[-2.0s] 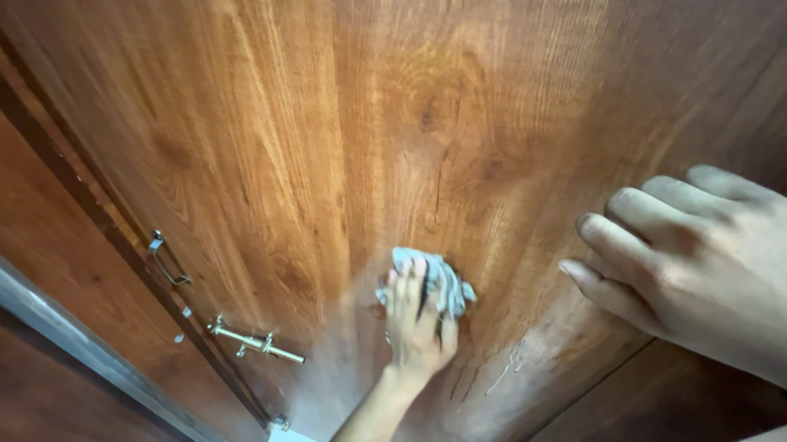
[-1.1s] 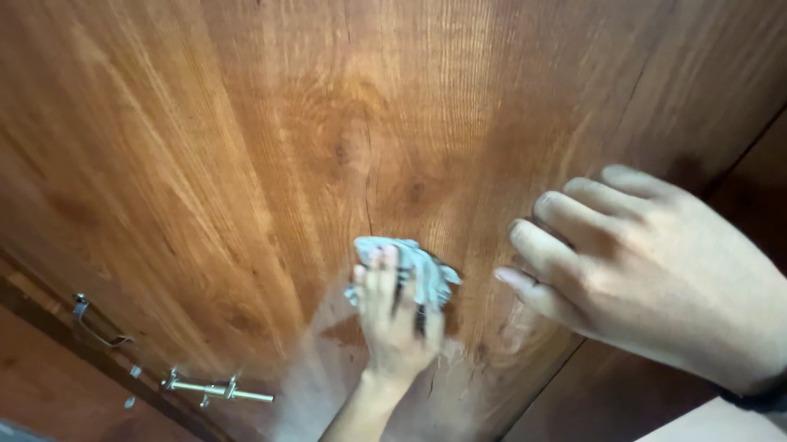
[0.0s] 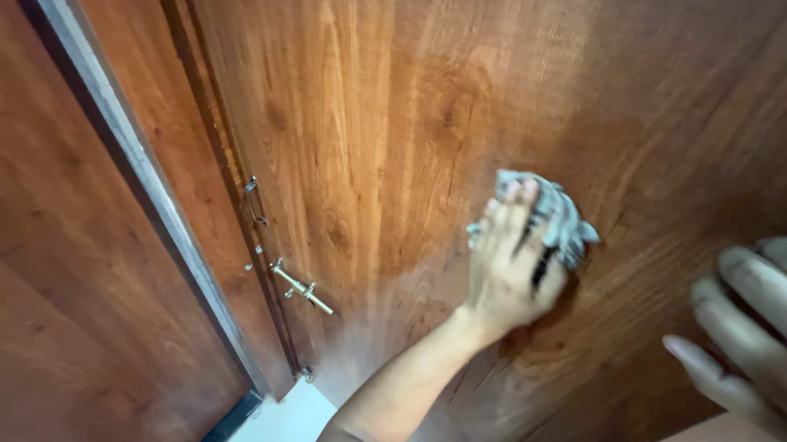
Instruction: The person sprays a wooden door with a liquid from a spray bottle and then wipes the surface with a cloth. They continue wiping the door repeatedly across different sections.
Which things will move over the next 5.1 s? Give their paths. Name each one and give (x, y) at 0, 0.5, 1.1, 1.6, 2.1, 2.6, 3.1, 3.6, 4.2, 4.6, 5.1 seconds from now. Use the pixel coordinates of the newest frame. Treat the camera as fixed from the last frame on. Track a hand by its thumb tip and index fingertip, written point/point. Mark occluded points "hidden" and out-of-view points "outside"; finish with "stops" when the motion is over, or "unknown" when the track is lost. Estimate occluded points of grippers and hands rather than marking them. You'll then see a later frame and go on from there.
light blue striped cloth: (539, 221) (528, 241) (519, 235) (526, 249) (506, 285) (491, 315) (511, 341) (584, 278) (638, 280) (713, 238) (668, 274)
left hand: (563, 254)/(557, 201) (548, 272)/(550, 227) (543, 267)/(538, 221) (542, 273)/(547, 233) (524, 309)/(528, 281) (498, 332)/(504, 309) (524, 363)/(542, 340) (609, 308)/(629, 271) (672, 319)/(707, 277) (736, 287)/outside (685, 311)/(738, 275)
right hand: (687, 332)/(701, 306) (685, 333)/(701, 310) (685, 333)/(704, 315) (684, 331)/(707, 315) (667, 325)/(691, 314) (669, 325)/(695, 318) (680, 308)/(709, 306) (736, 358)/(747, 290) (753, 395)/(783, 326) (762, 399)/outside (758, 398)/outside

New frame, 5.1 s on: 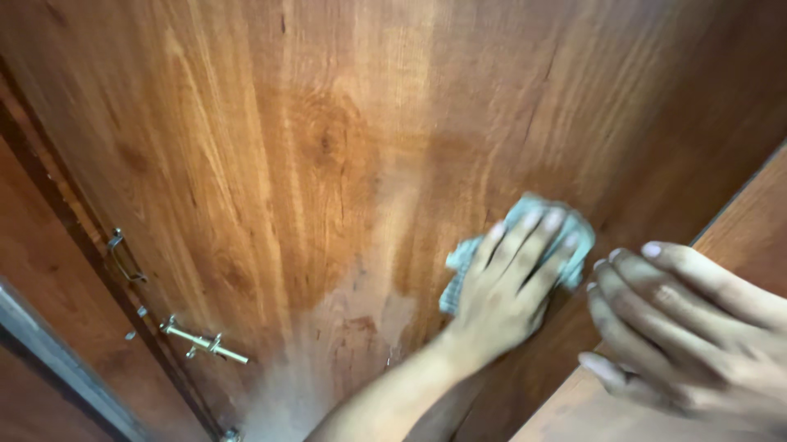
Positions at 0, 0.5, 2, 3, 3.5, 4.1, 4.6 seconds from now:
light blue striped cloth: (523, 250) (491, 317) (529, 257) (476, 348) (536, 242) (480, 348) (534, 232)
left hand: (541, 279)/(567, 241) (510, 336)/(529, 304) (547, 279)/(571, 248) (493, 361)/(509, 340) (558, 259)/(579, 228) (506, 364)/(515, 339) (545, 246)/(571, 214)
right hand: (589, 341)/(600, 280) (588, 333)/(603, 281) (591, 340)/(612, 305) (591, 350)/(607, 313) (586, 342)/(604, 312) (597, 350)/(613, 316) (593, 342)/(607, 313)

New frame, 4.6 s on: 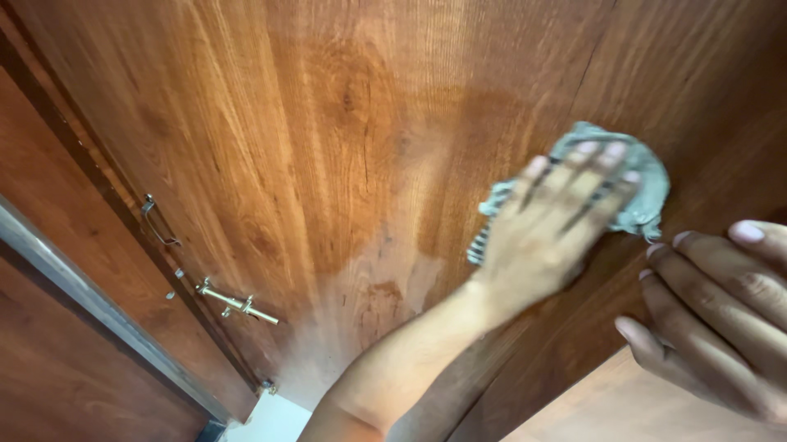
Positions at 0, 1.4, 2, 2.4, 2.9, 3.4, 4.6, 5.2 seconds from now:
light blue striped cloth: (577, 190) (434, 147) (544, 234) (580, 181) (549, 233) (507, 304) (430, 294) (433, 296)
left hand: (588, 207)/(624, 170) (450, 159)/(463, 115) (567, 258)/(592, 225) (596, 200)/(634, 163) (569, 250)/(596, 217) (532, 325)/(542, 295) (448, 299)/(451, 284) (453, 309)/(455, 286)
right hand: (639, 316)/(659, 284) (648, 335)/(654, 312) (642, 321)/(648, 301) (635, 312)/(646, 288) (628, 310)/(638, 283) (628, 315)/(636, 293) (640, 318)/(650, 296) (642, 326)/(636, 317)

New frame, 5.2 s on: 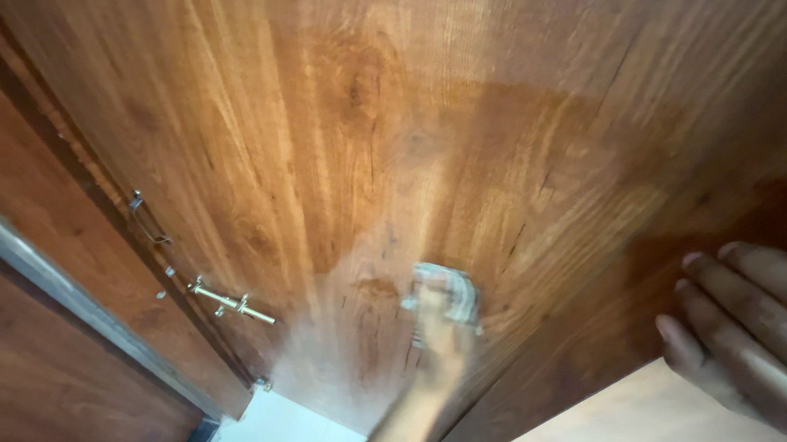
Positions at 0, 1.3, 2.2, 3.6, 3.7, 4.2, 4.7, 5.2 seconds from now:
light blue striped cloth: (441, 301) (491, 316) (613, 161) (433, 279) (433, 292) (509, 319) (621, 181) (446, 154)
left hand: (462, 314)/(464, 290) (514, 332)/(527, 314) (619, 181)/(653, 142) (455, 293)/(453, 268) (451, 306)/(449, 283) (531, 335)/(544, 316) (642, 209)/(678, 169) (453, 157)/(471, 120)
right hand: (674, 331)/(668, 321) (673, 329)/(677, 311) (677, 325)/(686, 300) (677, 339)/(676, 332) (675, 344)/(676, 333) (663, 310)/(670, 292) (671, 319)/(681, 296) (685, 337)/(677, 324)

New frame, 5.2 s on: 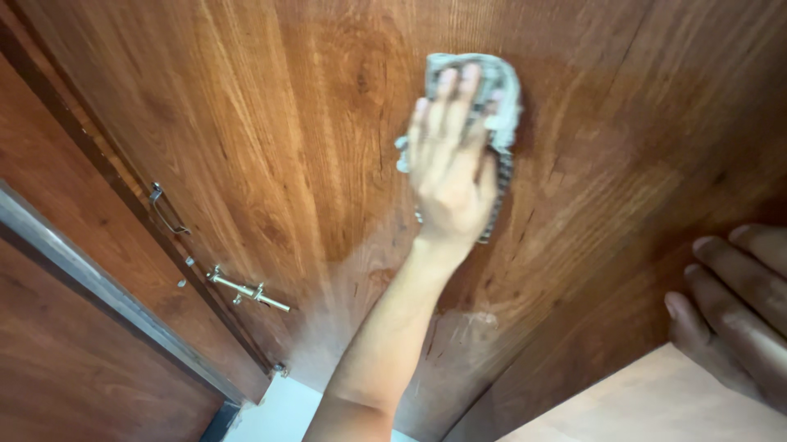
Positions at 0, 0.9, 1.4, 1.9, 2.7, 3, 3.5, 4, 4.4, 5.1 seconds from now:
light blue striped cloth: (464, 129) (461, 274) (530, 282) (658, 128) (453, 249) (459, 263) (445, 258) (444, 199) (487, 123) (473, 150)
left hand: (470, 132)/(491, 95) (482, 281)/(483, 267) (552, 296)/(569, 275) (680, 156)/(721, 110) (471, 261)/(477, 242) (482, 268)/(482, 253) (458, 272)/(469, 254) (459, 216)/(470, 183) (499, 157)/(522, 103) (494, 160)/(505, 113)
right hand: (693, 313)/(686, 301) (693, 300)/(701, 287) (674, 292)/(687, 274) (687, 297)/(697, 278) (692, 297)/(703, 282) (680, 297)/(691, 281) (676, 309)/(687, 296) (621, 291)/(623, 282) (506, 276)/(505, 266) (467, 210)/(470, 189)

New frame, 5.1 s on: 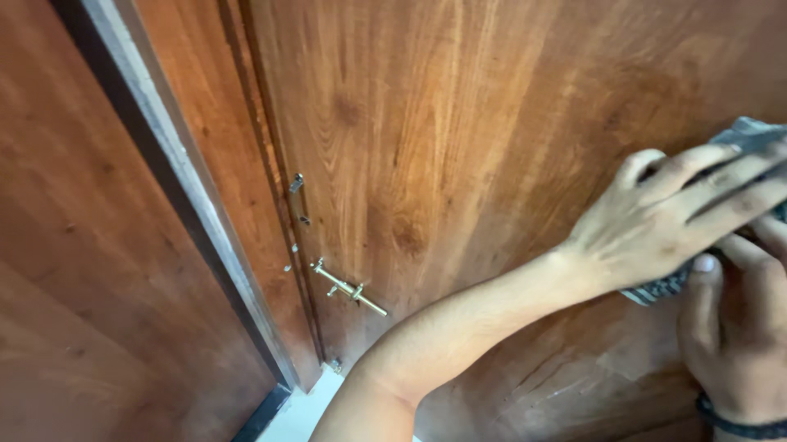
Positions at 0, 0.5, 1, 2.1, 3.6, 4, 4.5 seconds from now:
light blue striped cloth: (719, 209) (653, 217) (630, 208) (661, 189) (628, 186) (601, 233) (514, 266)
left hand: (726, 221)/(773, 178) (559, 235)/(576, 213) (446, 157)/(438, 113) (441, 152)/(435, 107) (441, 158)/(435, 118) (441, 185)/(436, 151) (458, 222)/(462, 196)
right hand: (709, 268)/(719, 248) (656, 240)/(673, 212) (631, 219)/(670, 202) (642, 178)/(728, 152) (603, 181)/(670, 154) (571, 233)/(619, 209) (487, 266)/(514, 246)

